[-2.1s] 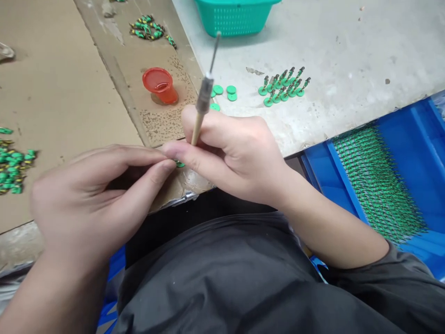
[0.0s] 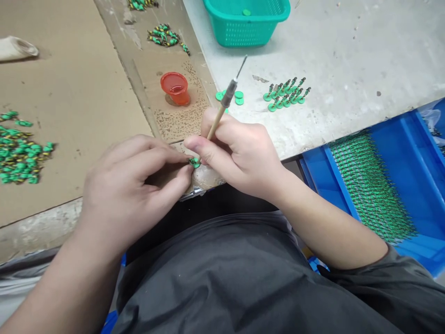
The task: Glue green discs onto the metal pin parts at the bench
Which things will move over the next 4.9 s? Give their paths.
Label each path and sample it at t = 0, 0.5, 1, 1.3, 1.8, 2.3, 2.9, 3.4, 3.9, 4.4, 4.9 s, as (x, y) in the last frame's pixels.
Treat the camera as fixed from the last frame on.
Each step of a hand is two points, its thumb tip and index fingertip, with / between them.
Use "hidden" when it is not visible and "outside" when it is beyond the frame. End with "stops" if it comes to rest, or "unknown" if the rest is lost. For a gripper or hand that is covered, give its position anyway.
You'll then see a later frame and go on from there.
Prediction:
wooden glue applicator stick: (221, 111) (221, 121) (179, 136) (272, 123) (261, 139) (284, 174) (325, 177) (333, 178) (317, 182) (284, 186) (270, 185)
green and metal pin part: (193, 161) (193, 161) (191, 160) (190, 160) (182, 161) (261, 120) (308, 96) (305, 102) stops
green disc: (196, 163) (196, 163) (195, 163) (195, 163) (188, 173) (261, 128) (305, 102) (301, 107) stops
green disc: (238, 95) (238, 95) (238, 95) (238, 95) (238, 95) (238, 95) hidden hidden hidden (193, 159) (187, 160)
left hand: (189, 166)/(189, 164) (189, 164)/(184, 170) (189, 165)/(186, 169) (179, 164)/(191, 159) (181, 146)/(186, 163) unknown
right hand: (183, 136)/(186, 143) (180, 143)/(180, 138) (168, 153)/(169, 159) (238, 120)/(245, 150) (237, 134)/(244, 157) (268, 168)/(265, 189) (311, 173)/(304, 192) (321, 174)/(312, 195) (304, 182)/(295, 196) (260, 192)/(269, 139) (234, 192)/(263, 156)

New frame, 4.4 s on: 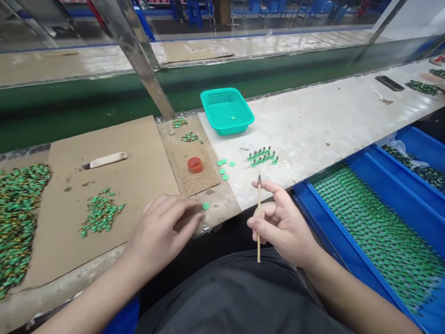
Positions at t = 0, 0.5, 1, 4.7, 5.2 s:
wooden glue applicator stick: (259, 218) (249, 218) (237, 203) (210, 180) (200, 142)
right hand: (243, 222)/(249, 189) (228, 224)/(247, 200) (222, 200)/(234, 192) (202, 184)/(198, 183) (179, 151)/(190, 162)

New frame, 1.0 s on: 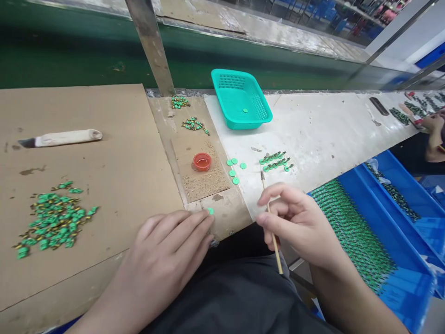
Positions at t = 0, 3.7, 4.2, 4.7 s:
wooden glue applicator stick: (271, 223) (244, 193) (223, 137) (238, 143)
right hand: (253, 218)/(261, 206) (224, 193)/(219, 192) (192, 144)/(204, 160) (201, 150)/(208, 165)

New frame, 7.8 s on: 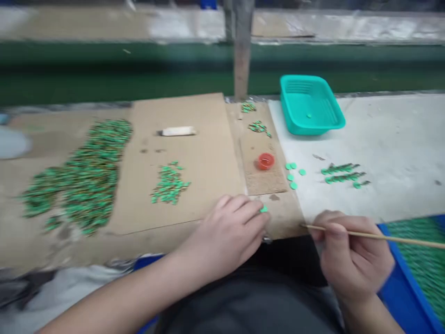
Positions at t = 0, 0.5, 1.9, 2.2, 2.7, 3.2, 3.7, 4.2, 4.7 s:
wooden glue applicator stick: (372, 237) (346, 243) (326, 264) (306, 239) (323, 192) (321, 204) (304, 197) (284, 193) (284, 186)
green and metal pin part: hidden hidden (272, 266) (250, 216) (262, 203) (264, 205) (264, 206) (265, 209) (266, 211)
left hand: (261, 228)/(264, 217) (153, 207)/(163, 203) (252, 260)/(265, 269) (246, 218)/(245, 215) (259, 204)/(257, 200) (261, 207)/(263, 206) (258, 207)/(264, 207) (256, 208)/(259, 208) (262, 209)/(263, 211)
right hand: (319, 222)/(320, 232) (321, 232)/(308, 230) (282, 285)/(283, 253) (296, 228)/(287, 208) (311, 198)/(312, 188) (307, 205)/(310, 215) (302, 206)/(276, 203) (275, 202)/(264, 200) (276, 199)/(263, 194)

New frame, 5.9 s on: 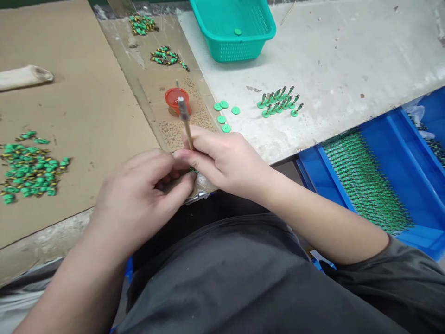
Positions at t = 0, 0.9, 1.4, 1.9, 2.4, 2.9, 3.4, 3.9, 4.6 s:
wooden glue applicator stick: (187, 126) (243, 143) (240, 146) (244, 145) (235, 138) (225, 136) (212, 140) (265, 139) (258, 149)
green disc: hidden (178, 189) (175, 194) (195, 166) (199, 168) (201, 170) (200, 169) (200, 168) (196, 196)
green and metal pin part: (193, 171) (168, 178) (165, 184) (189, 162) (195, 166) (199, 169) (198, 167) (197, 165) (188, 184)
left hand: (188, 172)/(181, 182) (153, 169)/(164, 180) (147, 167)/(156, 190) (179, 161)/(182, 173) (193, 174)/(196, 166) (195, 174)/(196, 172) (195, 172)/(191, 179) (191, 175)/(198, 166) (185, 174)/(187, 184)
right hand: (170, 149)/(183, 163) (213, 148)/(225, 163) (216, 150)/(224, 169) (216, 150)/(224, 166) (210, 163)/(215, 173) (190, 168)/(202, 170) (185, 169)/(194, 177) (222, 153)/(234, 165) (224, 161)/(229, 172)

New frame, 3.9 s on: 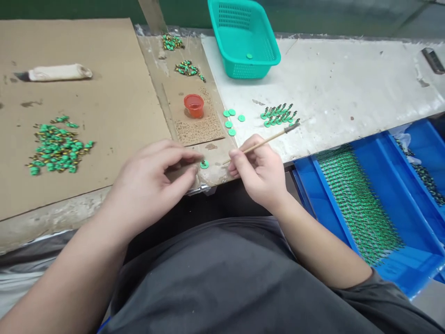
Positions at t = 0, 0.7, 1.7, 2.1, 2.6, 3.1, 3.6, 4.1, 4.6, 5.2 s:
wooden glue applicator stick: (264, 142) (258, 151) (299, 176) (308, 175) (276, 182) (303, 154) (259, 96) (218, 166) (232, 164) (225, 164)
green disc: (204, 164) (202, 182) (284, 124) (284, 128) stops
green and metal pin part: (202, 161) (198, 169) (289, 117) (289, 125) stops
green disc: (241, 118) (241, 118) (242, 115) (243, 114) (224, 134) (202, 158) (197, 157) (194, 157) (200, 158) (199, 157)
left hand: (197, 168)/(204, 162) (201, 156)/(198, 168) (292, 105)/(284, 109) (241, 109)/(236, 114) (219, 146)/(212, 156) (198, 157)/(199, 155) (188, 175)/(198, 164) (186, 178)/(198, 171) stops
right hand: (227, 150)/(236, 162) (228, 157)/(231, 169) (285, 179)/(283, 192) (291, 177)/(290, 189) (267, 191)/(267, 154) (281, 157)/(266, 150) (232, 100)/(235, 99) (209, 160)/(193, 160) (215, 160)/(206, 160) (214, 162)/(206, 162)

